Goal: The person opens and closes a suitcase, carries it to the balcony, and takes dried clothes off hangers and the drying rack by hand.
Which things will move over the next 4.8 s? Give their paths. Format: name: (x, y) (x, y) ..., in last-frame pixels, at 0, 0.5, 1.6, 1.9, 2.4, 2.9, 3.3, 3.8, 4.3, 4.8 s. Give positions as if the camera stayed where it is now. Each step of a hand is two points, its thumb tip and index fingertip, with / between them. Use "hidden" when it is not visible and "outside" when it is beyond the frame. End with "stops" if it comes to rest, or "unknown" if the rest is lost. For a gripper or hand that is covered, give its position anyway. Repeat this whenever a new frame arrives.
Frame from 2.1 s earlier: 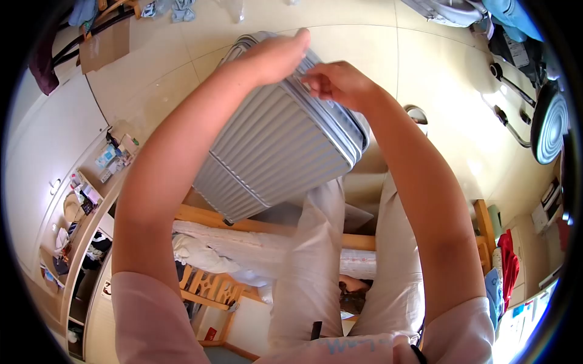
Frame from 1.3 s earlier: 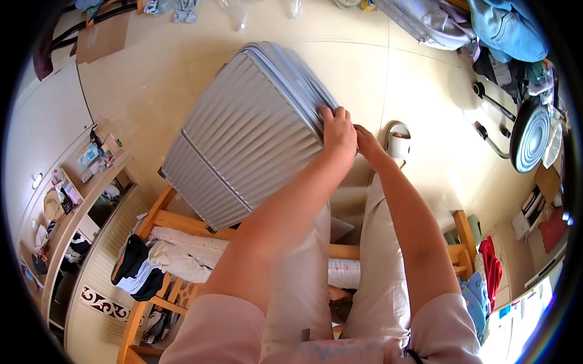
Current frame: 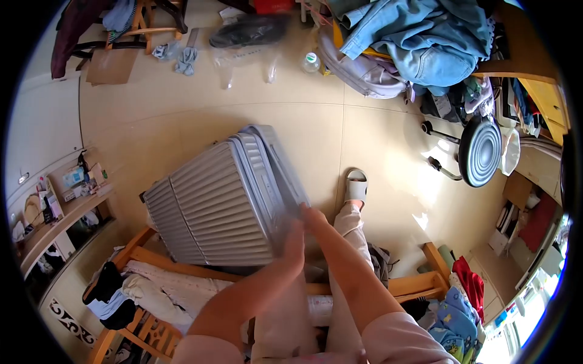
silver ribbed hard-shell suitcase: (228, 198) (198, 192) (113, 158) (73, 159) (40, 152) (77, 206) (69, 214) (68, 208) (59, 192) (51, 167)
left hand: (289, 232)/(293, 222) (183, 197)/(198, 176) (56, 150)/(68, 127) (36, 168)/(44, 144) (49, 232)/(40, 203) (107, 279)/(93, 265) (105, 268)/(84, 261) (100, 262)/(80, 254) (89, 245)/(68, 240) (75, 216)/(60, 215)
right hand: (302, 222)/(305, 209) (299, 234)/(300, 230) (258, 204)/(260, 180) (212, 162)/(209, 119) (69, 141)/(66, 77) (116, 240)/(93, 214) (75, 159)/(47, 126) (76, 136)/(46, 123) (59, 126)/(50, 101) (54, 144)/(44, 103)

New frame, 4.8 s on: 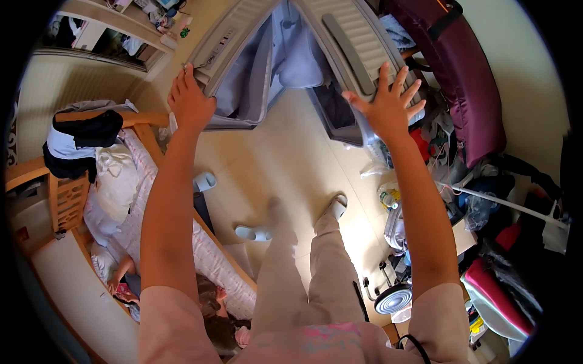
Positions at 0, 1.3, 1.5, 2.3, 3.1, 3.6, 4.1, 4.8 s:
silver ribbed hard-shell suitcase: (291, 64) (349, 4) outside outside (342, 6) outside outside outside
left hand: (206, 98)/(188, 65) outside outside outside outside outside outside outside
right hand: (345, 97)/(388, 64) (417, 133)/(437, 85) (428, 131)/(443, 80) (387, 95)/(421, 62) (381, 119)/(374, 113) (387, 76)/(383, 73) (332, 16)/(335, 25) (371, 74)/(416, 87)

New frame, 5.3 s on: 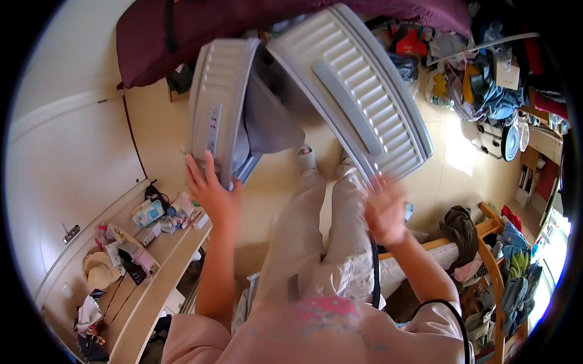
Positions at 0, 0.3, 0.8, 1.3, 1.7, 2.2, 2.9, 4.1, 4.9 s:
silver ribbed hard-shell suitcase: (296, 100) (293, 107) (287, 123) (296, 125) (292, 119) (288, 120) (301, 86) (292, 74) (276, 103)
left hand: (230, 178)/(206, 152) (218, 177)/(201, 148) (260, 184)/(258, 175) (246, 158)/(247, 154) (248, 156)/(249, 151) (258, 153)/(263, 156) (273, 130)/(275, 131) (291, 104)/(289, 105) (243, 234)/(242, 226)
right hand: (361, 204)/(362, 192) (294, 181)/(306, 161) (254, 152)/(260, 152) (241, 166)/(249, 167) (249, 165)/(253, 163) (238, 168)/(244, 168) (251, 171)/(251, 166) (236, 152)/(237, 148) (397, 126)/(425, 84)

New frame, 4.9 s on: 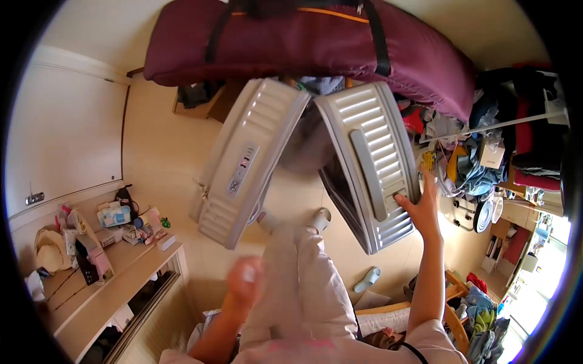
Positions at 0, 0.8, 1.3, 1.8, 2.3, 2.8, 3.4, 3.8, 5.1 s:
silver ribbed hard-shell suitcase: (308, 159) (288, 198) (200, 243) (125, 240) (94, 229) (86, 231) (95, 208) (104, 216) (44, 226)
white door with metal lever handle: (69, 136) (69, 136) (69, 136) (69, 136) (69, 136) (69, 136) (38, 128) (43, 136) (117, 18)
left hand: (258, 265)/(257, 259) (252, 257)/(230, 244) (206, 295)/(189, 290) (136, 258)/(123, 266) (104, 240)/(93, 240) (95, 236)/(89, 238) (99, 211)/(98, 219) (109, 218)/(103, 228) (41, 220)/(44, 240)
right hand: (398, 195)/(423, 168) (331, 236)/(346, 215) (236, 265)/(256, 227) (142, 242)/(155, 214) (104, 223)/(108, 203) (66, 207)/(57, 200) (29, 202)/(29, 197) (32, 206)/(34, 203) unknown

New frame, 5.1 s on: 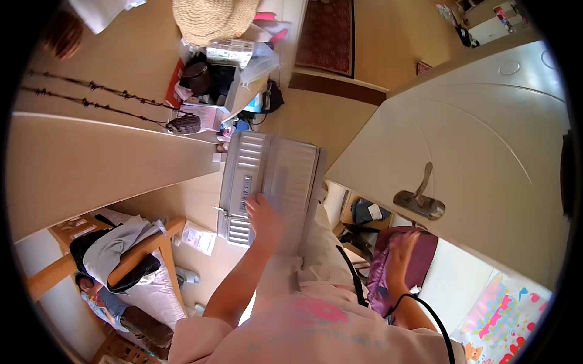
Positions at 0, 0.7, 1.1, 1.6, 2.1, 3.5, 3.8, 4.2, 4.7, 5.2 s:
silver ribbed hard-shell suitcase: (271, 191) (233, 110) (254, 149) (246, 145) (268, 131) (387, 32) (400, 12) outside outside outside
left hand: (280, 215)/(259, 197) (233, 116)/(214, 108) (247, 150)/(238, 150) (229, 147)/(216, 139) (253, 139)/(235, 130) (369, 26)/(355, 13) (389, 3)/outside outside outside outside
right hand: (394, 244)/(413, 228) (311, 153)/(315, 150) (273, 160)/(271, 158) (247, 149)/(248, 150) (272, 126)/(272, 131) (394, 31)/(392, 36) (400, 14)/(400, 17) (410, 4)/(410, 5) outside/(440, 0) outside

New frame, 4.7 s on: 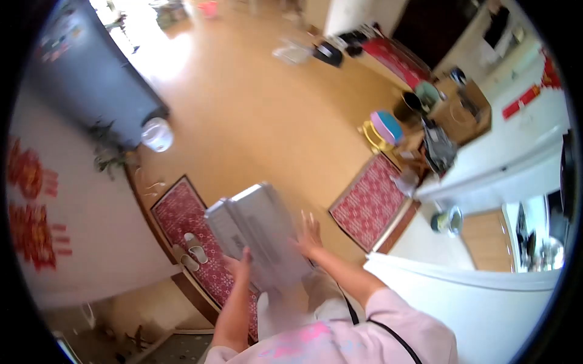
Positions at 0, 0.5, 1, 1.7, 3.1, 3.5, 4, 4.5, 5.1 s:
silver ribbed hard-shell suitcase: (258, 237) (223, 141) (200, 82) (179, 43) (162, 24) (155, 21) (151, 18) (147, 17) (144, 15)
left hand: (249, 250)/(221, 256) (212, 145)/(192, 155) (185, 86)/(170, 93) (166, 46)/(155, 54) (155, 26)/(150, 32) (151, 23)/(146, 28) (148, 19)/(143, 23) (144, 19)/(140, 22) (142, 17)/(139, 20)
right hand: (286, 240)/(294, 220) (245, 128)/(260, 131) (221, 70)/(234, 75) (195, 31)/(204, 32) (170, 17)/(175, 17) (161, 15)/(166, 16) (157, 13)/(161, 13) (152, 12)/(156, 12) (148, 11)/(152, 11)

